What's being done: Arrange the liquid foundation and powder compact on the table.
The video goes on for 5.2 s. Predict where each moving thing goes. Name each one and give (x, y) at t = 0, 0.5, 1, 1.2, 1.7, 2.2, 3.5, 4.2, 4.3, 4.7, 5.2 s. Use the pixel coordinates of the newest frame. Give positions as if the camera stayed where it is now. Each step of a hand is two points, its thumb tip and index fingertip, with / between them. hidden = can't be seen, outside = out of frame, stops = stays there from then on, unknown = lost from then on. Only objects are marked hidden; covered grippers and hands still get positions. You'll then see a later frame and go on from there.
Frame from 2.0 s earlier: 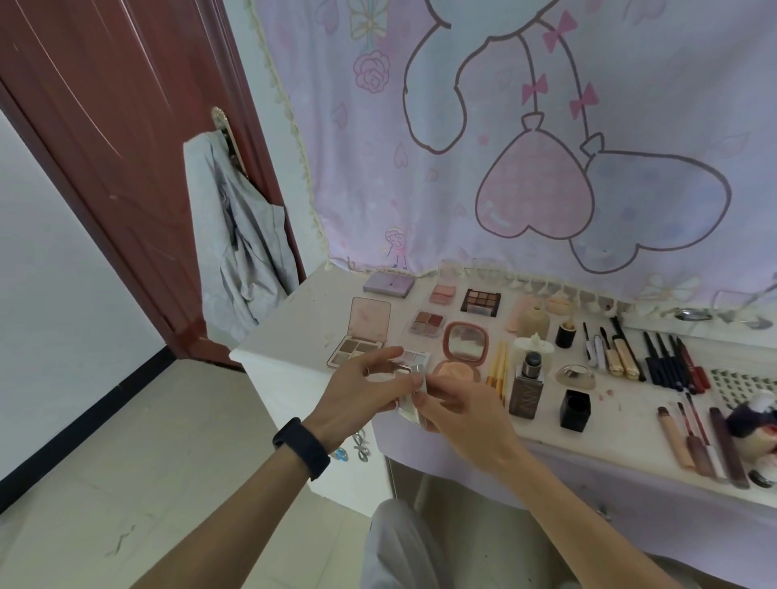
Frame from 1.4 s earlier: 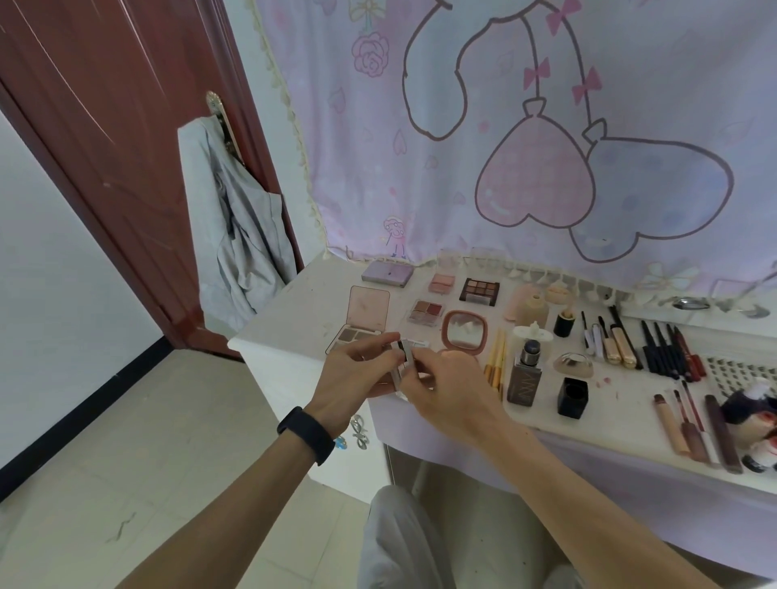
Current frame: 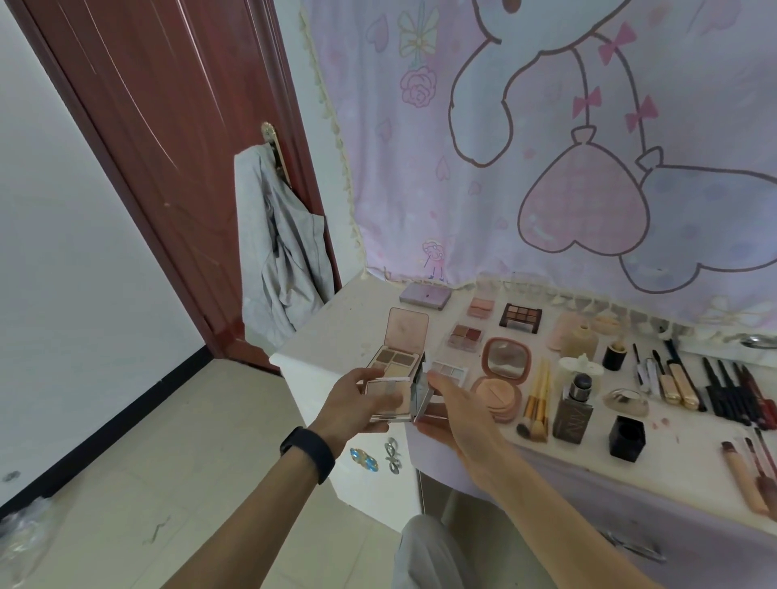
small silver mirrored compact: (398, 397) (392, 399) (373, 391) (367, 373) (348, 332) (345, 334) (351, 344) stops
lavender rectangular powder compact: (425, 295) (425, 295) (425, 295) (425, 295) (425, 295) (425, 295) (425, 295) (439, 291) (439, 290) (431, 278) (446, 343)
left hand: (403, 395)/(386, 371) (405, 425)/(387, 376) (367, 429)/(369, 376) (365, 413)/(356, 367) (358, 349)/(334, 348) (362, 348)/(332, 341) (351, 312)/(327, 290) (452, 301)/(437, 297) (451, 304)/(430, 295) (457, 275)/(421, 279) (451, 346)/(429, 321)
right hand: (429, 371)/(416, 385) (420, 371)/(409, 388) (404, 368)/(386, 386) (404, 371)/(386, 393) (439, 454)/(433, 422) (441, 457)/(433, 424) (431, 450)/(432, 422) (431, 445)/(433, 416) (432, 444)/(434, 415) (432, 450)/(433, 416) (498, 389)/(465, 399)

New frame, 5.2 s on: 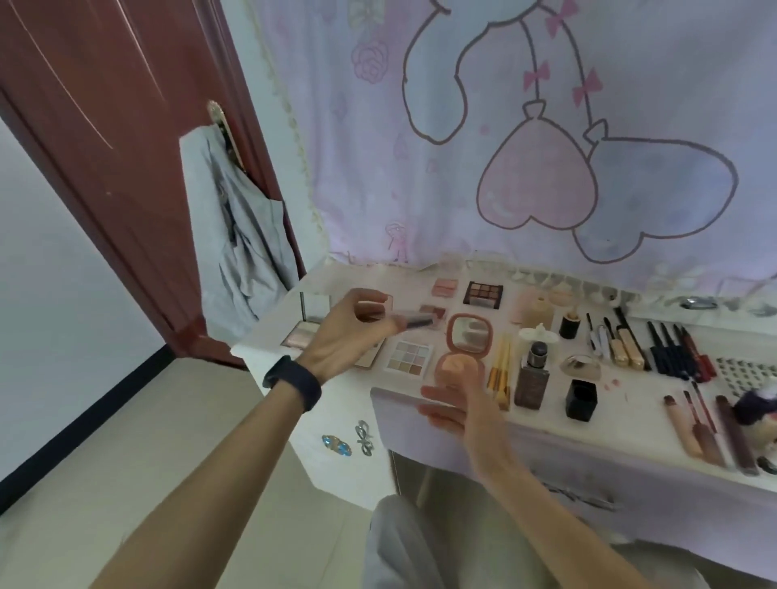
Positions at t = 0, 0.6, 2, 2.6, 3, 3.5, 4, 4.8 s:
lavender rectangular powder compact: (407, 319) (486, 442) (502, 439) (498, 459) (492, 456) (477, 455) (475, 444) (470, 449)
left hand: (410, 322)/(390, 300) (518, 485)/(479, 392) (523, 479)/(510, 401) (503, 458)/(491, 414) (492, 448)/(485, 407) (478, 448)/(471, 407) (490, 470)/(473, 391) (481, 475)/(463, 394)
right hand: (459, 362)/(429, 374) (502, 460)/(480, 458) (502, 440)/(481, 441) (496, 470)/(487, 416) (493, 463)/(486, 414) (483, 463)/(471, 415) (468, 422)/(458, 403) (474, 418)/(462, 428)

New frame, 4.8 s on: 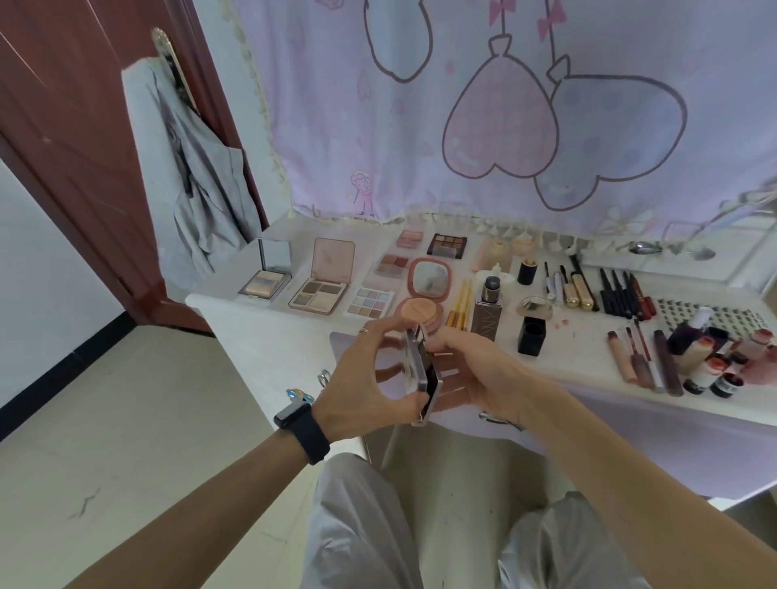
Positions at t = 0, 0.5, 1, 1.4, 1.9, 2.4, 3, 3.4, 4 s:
lavender rectangular powder compact: (420, 374) (399, 346) (378, 344) (305, 293) (314, 170) (351, 204) (350, 223) stops
left hand: (428, 396)/(415, 323) (390, 389)/(379, 310) (384, 391)/(374, 306) (333, 328)/(313, 304) (341, 184)/(305, 211) (367, 219)/(350, 224) (378, 236)/(354, 217) (347, 199)/(323, 190) (406, 306)/(400, 287)
right hand: (426, 346)/(414, 357) (417, 303)/(409, 320) (393, 302)/(382, 315) (389, 362)/(385, 348) (377, 368)/(366, 346) (363, 369)/(365, 343) (365, 373)/(364, 347) (369, 369)/(364, 344) (451, 394)/(440, 377)

